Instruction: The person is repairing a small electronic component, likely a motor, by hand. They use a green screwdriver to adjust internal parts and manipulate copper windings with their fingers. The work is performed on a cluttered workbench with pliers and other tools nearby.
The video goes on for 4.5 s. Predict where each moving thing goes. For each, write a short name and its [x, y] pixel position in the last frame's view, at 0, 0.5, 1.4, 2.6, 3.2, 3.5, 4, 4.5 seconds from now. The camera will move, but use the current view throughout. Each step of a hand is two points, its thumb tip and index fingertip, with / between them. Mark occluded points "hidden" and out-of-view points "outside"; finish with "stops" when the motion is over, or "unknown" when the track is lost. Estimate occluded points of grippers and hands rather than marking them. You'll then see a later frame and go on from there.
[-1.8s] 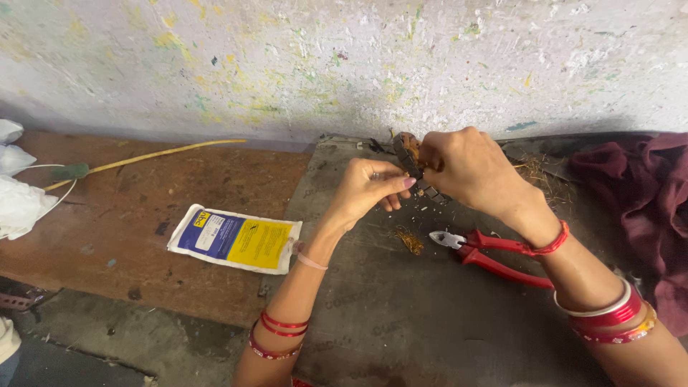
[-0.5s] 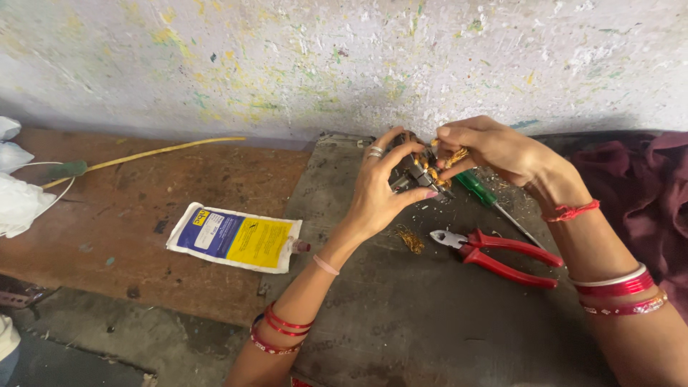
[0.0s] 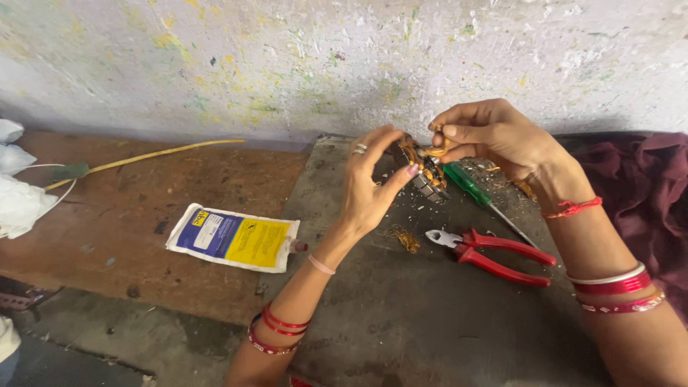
bundle of copper winding wire: [439, 147] [444, 145] [473, 147] [509, 152] [502, 144] [499, 145] [486, 157] [489, 159]
left hand: [412, 167]/[398, 134] [446, 168]/[432, 137] [468, 163]/[459, 162] [502, 168]/[489, 167] [497, 169]/[492, 164] [497, 174]/[490, 165] [496, 144]/[489, 140] [500, 147]/[487, 149]
right hand: [447, 130]/[435, 130] [456, 140]/[445, 132] [491, 146]/[482, 139] [512, 144]/[503, 150] [513, 144]/[502, 144] [505, 150]/[498, 150] [491, 154]/[491, 152] [497, 156]/[492, 155]

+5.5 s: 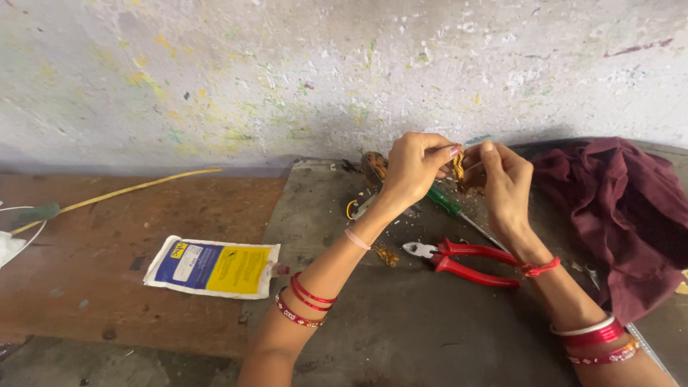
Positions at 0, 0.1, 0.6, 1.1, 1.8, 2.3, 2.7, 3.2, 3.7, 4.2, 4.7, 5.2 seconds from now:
bundle of copper winding wire: [459, 168] [458, 166] [455, 161] [459, 153] [462, 165] [443, 147] [446, 147] [453, 147] [452, 145] [452, 154] [449, 149] [455, 149]
left hand: [457, 147]/[459, 149] [458, 146]/[459, 149] [453, 147]/[454, 150] [461, 162]/[454, 160] [453, 152]/[459, 138] [444, 138]/[446, 135] [450, 144]/[451, 147] [455, 158]/[454, 140] [453, 153]/[453, 155] [450, 157]/[453, 163] [451, 156]/[448, 162] [447, 149]/[447, 153]
right hand: [486, 142]/[467, 157] [477, 147]/[466, 155] [465, 156]/[458, 156] [476, 150]/[469, 156] [485, 146]/[473, 152] [503, 143]/[486, 159] [447, 167]/[444, 173] [453, 166]/[453, 166] [454, 162]/[454, 165] [468, 158]/[458, 164] [449, 168]/[450, 167] [477, 152]/[471, 159]

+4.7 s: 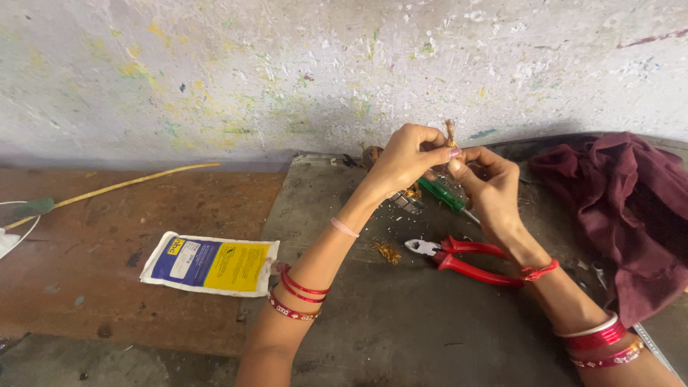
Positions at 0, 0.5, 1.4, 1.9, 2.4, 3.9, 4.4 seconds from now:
bundle of copper winding wire: [451, 144] [457, 144] [440, 134] [457, 157] [460, 164] [463, 170] [471, 164]
left hand: [453, 152]/[450, 158] [449, 144]/[449, 148] [437, 119]/[457, 126] [470, 159]/[472, 142] [452, 172]/[454, 162] [461, 172]/[454, 115] [466, 160]/[473, 126]
right hand: [451, 164]/[452, 163] [480, 147]/[474, 154] [464, 149]/[466, 148] [471, 150]/[471, 155] [481, 145]/[479, 160] [509, 133]/[483, 138] [491, 142]/[479, 145]

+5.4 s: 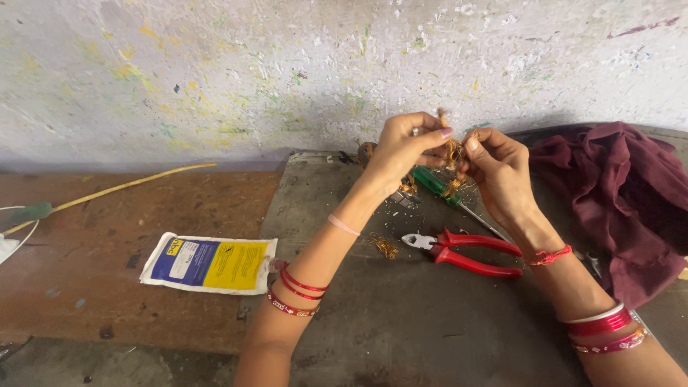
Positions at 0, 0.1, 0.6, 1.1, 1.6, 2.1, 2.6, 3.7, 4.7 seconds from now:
bundle of copper winding wire: [451, 151] [452, 150] [454, 148] [460, 157] [373, 88] [431, 142] [451, 155] stops
left hand: [448, 133]/[450, 136] [445, 131]/[446, 135] [451, 131]/[453, 136] [455, 133]/[456, 140] [365, 73]/[370, 74] [429, 124]/[436, 115] [450, 143]/[453, 138] [453, 148]/[450, 148] [450, 157]/[451, 147]
right hand: [471, 141]/[466, 145] [471, 140]/[465, 142] [462, 156]/[455, 134] [472, 143]/[461, 143] [487, 130]/[477, 143] [484, 175]/[468, 162] [442, 166]/[454, 144] [448, 157]/[447, 155] [454, 151]/[447, 156]

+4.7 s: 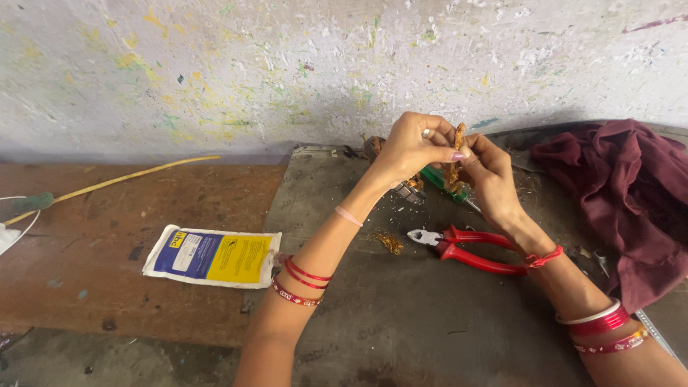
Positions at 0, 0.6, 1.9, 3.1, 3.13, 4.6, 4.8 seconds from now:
left hand: [460, 153]/[460, 143] [448, 147]/[461, 132] [453, 151]/[458, 143] [460, 148]/[451, 153] stops
right hand: [464, 148]/[456, 153] [480, 139]/[464, 142] [462, 150]/[459, 155] [463, 150]/[468, 150] [464, 150]/[469, 151] [472, 142]/[468, 149] [477, 139]/[474, 151]

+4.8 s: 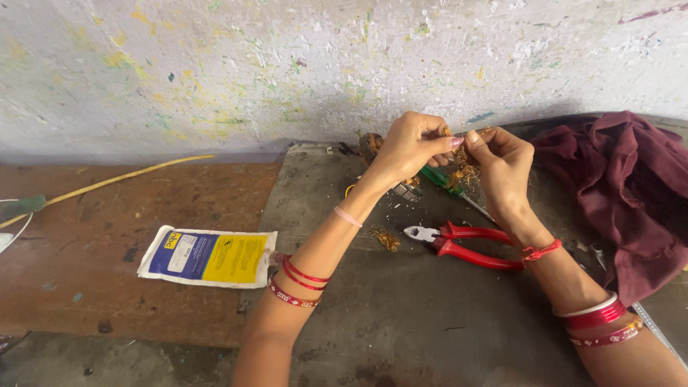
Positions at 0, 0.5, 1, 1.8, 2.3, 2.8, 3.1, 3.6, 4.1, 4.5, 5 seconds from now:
bundle of copper winding wire: [460, 151] [461, 154] [451, 147] [434, 143] [453, 139] [448, 140] [453, 140] [426, 123] [439, 130] [442, 140] [442, 143]
left hand: [458, 139]/[449, 150] [458, 144]/[448, 153] [451, 133]/[445, 143] [442, 117]/[442, 122] [456, 155]/[460, 135] [452, 142]/[447, 136] [450, 145]/[447, 140] [428, 121]/[430, 118] [441, 133]/[444, 130] [444, 139]/[441, 132] [441, 150]/[444, 126]
right hand: [472, 133]/[469, 145] [474, 130]/[470, 144] [501, 120]/[464, 129] [455, 152]/[458, 154] [477, 136]/[477, 138] [503, 123]/[457, 141] [463, 141]/[454, 146] [503, 125]/[493, 134] [463, 161]/[470, 145] [495, 148]/[489, 129] [450, 147]/[449, 146]

